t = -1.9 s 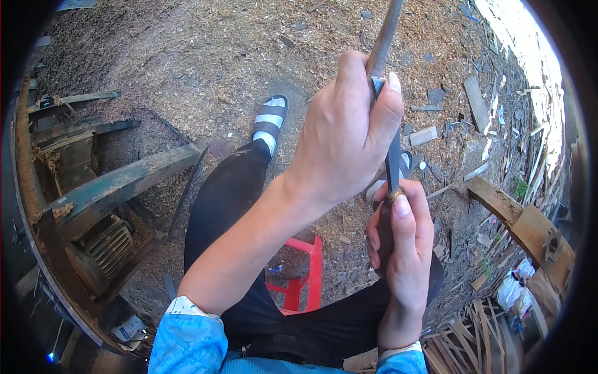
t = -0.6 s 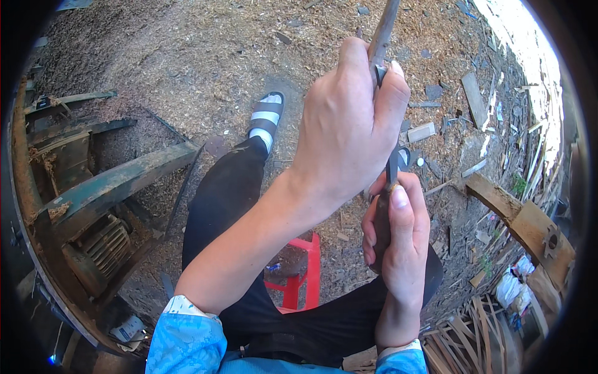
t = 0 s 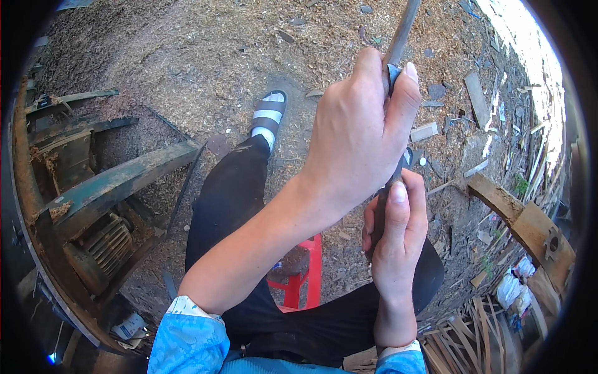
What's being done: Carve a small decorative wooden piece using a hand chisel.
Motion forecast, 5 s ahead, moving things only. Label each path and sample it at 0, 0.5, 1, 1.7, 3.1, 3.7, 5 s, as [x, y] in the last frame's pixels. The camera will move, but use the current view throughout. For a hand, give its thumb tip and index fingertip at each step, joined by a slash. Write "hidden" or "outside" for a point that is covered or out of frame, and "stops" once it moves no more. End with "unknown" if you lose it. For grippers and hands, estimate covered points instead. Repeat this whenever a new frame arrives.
slender carved wooden piece: [394, 52] [399, 53] [389, 50] [355, 33] [364, 39] stops
wooden-handled chisel: [393, 176] [400, 176] [401, 177] [391, 173] [399, 161] [401, 175] [398, 175]
left hand: [424, 74]/[397, 97] [421, 71]/[394, 105] [420, 78]/[393, 84] [393, 63]/[371, 56] [405, 61]/[380, 84] [386, 57]/[365, 58] [404, 72]/[366, 69]
right hand: [399, 184]/[381, 177] [406, 184]/[388, 176] [402, 188]/[386, 177] [414, 195]/[377, 188] [410, 182]/[393, 171] [420, 193]/[385, 193] [421, 194]/[383, 195]

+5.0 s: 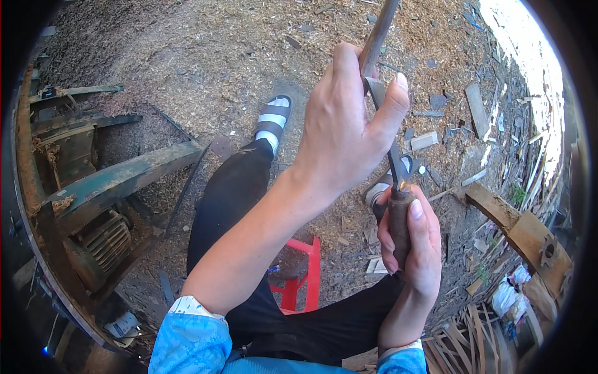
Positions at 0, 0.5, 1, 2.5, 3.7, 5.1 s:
slender carved wooden piece: [372, 49] [380, 52] [392, 55] [395, 62] [416, 58] [382, 52]
wooden-handled chisel: [400, 180] [392, 177] [398, 178] [405, 172] [411, 167] [408, 151]
left hand: [410, 84]/[374, 80] [406, 73]/[387, 95] [409, 74]/[387, 111] [417, 85]/[388, 111] [424, 93]/[399, 101] [386, 83]/[380, 81]
right hand: [422, 197]/[385, 198] [405, 197]/[381, 188] [406, 199]/[393, 183] [399, 193]/[404, 177] [404, 188]/[410, 173] [411, 172]/[398, 161]

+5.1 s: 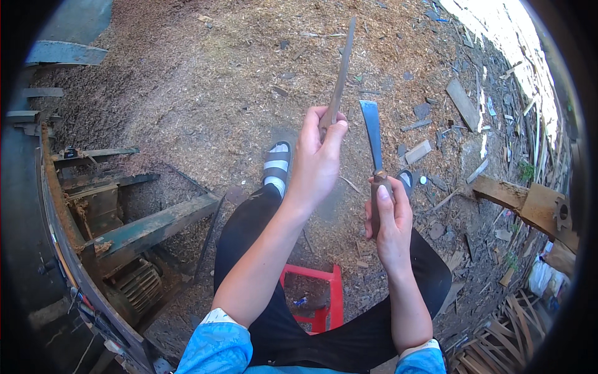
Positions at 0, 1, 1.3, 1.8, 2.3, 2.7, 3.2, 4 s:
slender carved wooden piece: [337, 95] [329, 114] [318, 119] [319, 117] [321, 115] [323, 113] [323, 114] [324, 108]
wooden-handled chisel: [379, 171] [401, 169] [399, 170] [396, 170] stops
left hand: [344, 122]/[343, 119] [323, 107]/[371, 116] [312, 106]/[370, 108] [311, 104]/[365, 104] [313, 105]/[361, 100] [315, 104]/[362, 102] [315, 103]/[361, 103] [325, 101]/[360, 109]
right hand: [384, 188]/[375, 181] [414, 183]/[389, 179] [411, 183]/[387, 179] [409, 183]/[386, 178] [406, 183]/[385, 178] stops

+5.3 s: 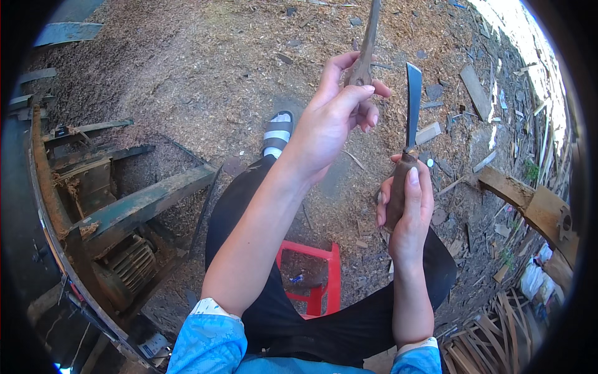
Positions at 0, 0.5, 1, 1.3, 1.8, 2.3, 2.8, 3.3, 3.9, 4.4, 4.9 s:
slender carved wooden piece: [365, 54] [342, 47] [352, 52] [348, 54] [350, 59] [349, 59] [340, 58] [352, 61] [336, 54] [340, 53] [332, 56]
wooden-handled chisel: [409, 150] [385, 163] [385, 167] [382, 173] [378, 168] [385, 173] [382, 181] [377, 183] [380, 178] [383, 174] [379, 168]
left hand: [374, 85]/[371, 59] [353, 74]/[360, 62] [380, 83]/[350, 67] [378, 81]/[350, 77] [378, 82]/[355, 91] [382, 82]/[367, 99] [364, 80]/[346, 85] [373, 85]/[357, 93] [360, 73]/[343, 79] [361, 74]/[343, 83] [355, 71]/[340, 88]
right hand: [420, 168]/[398, 156] [397, 180]/[376, 173] [399, 182]/[376, 180] [395, 189]/[374, 188] [384, 188]/[370, 182] [397, 189]/[373, 189] [397, 196]/[374, 198] [381, 203]/[370, 196] [389, 195]/[371, 194] [395, 189]/[373, 192] [384, 183]/[368, 183]

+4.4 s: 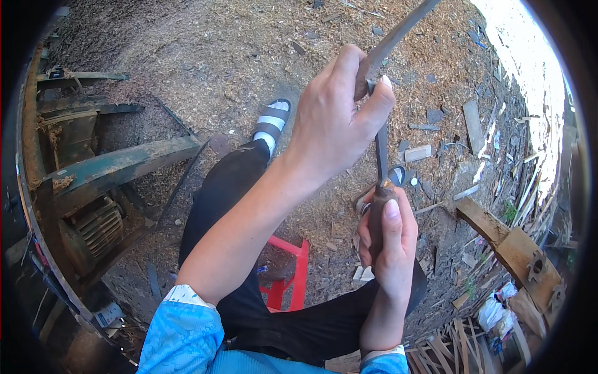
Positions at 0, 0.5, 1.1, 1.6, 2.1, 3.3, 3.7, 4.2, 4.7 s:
slender carved wooden piece: [376, 56] [367, 57] [365, 56] [367, 57] [369, 56] [362, 60] [367, 60] [362, 56] [368, 57]
wooden-handled chisel: [384, 180] [382, 174] [389, 176] [384, 172] [387, 178] [374, 167] [384, 170] [384, 173] [379, 166]
right hand: [395, 198]/[370, 196] [385, 190]/[366, 187] [402, 191]/[376, 189] [386, 190]/[373, 186] [397, 192]/[374, 195] [381, 183]/[366, 184] [393, 185]/[370, 189] [397, 187]/[372, 190] [382, 183]/[366, 183]

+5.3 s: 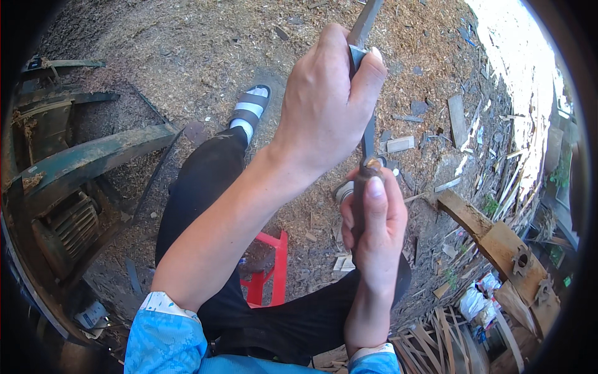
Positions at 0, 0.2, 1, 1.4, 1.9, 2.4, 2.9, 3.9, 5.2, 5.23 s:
left hand: [385, 55]/[362, 67] [391, 60]/[364, 70] [383, 64]/[365, 74] [388, 64]/[366, 73] [387, 60]/[368, 76] [388, 62]/[364, 75] [384, 56]/[356, 72] [389, 57]/[357, 72] [395, 58]/[364, 81] [397, 60]/[366, 84]
right hand: [374, 178]/[353, 176] [366, 179]/[343, 176] [381, 184]/[358, 182] [374, 179]/[352, 177] [385, 187]/[366, 181] [388, 185]/[365, 183] [358, 181]/[351, 175] [373, 179]/[359, 174] [366, 182]/[363, 175] [361, 182]/[363, 173]

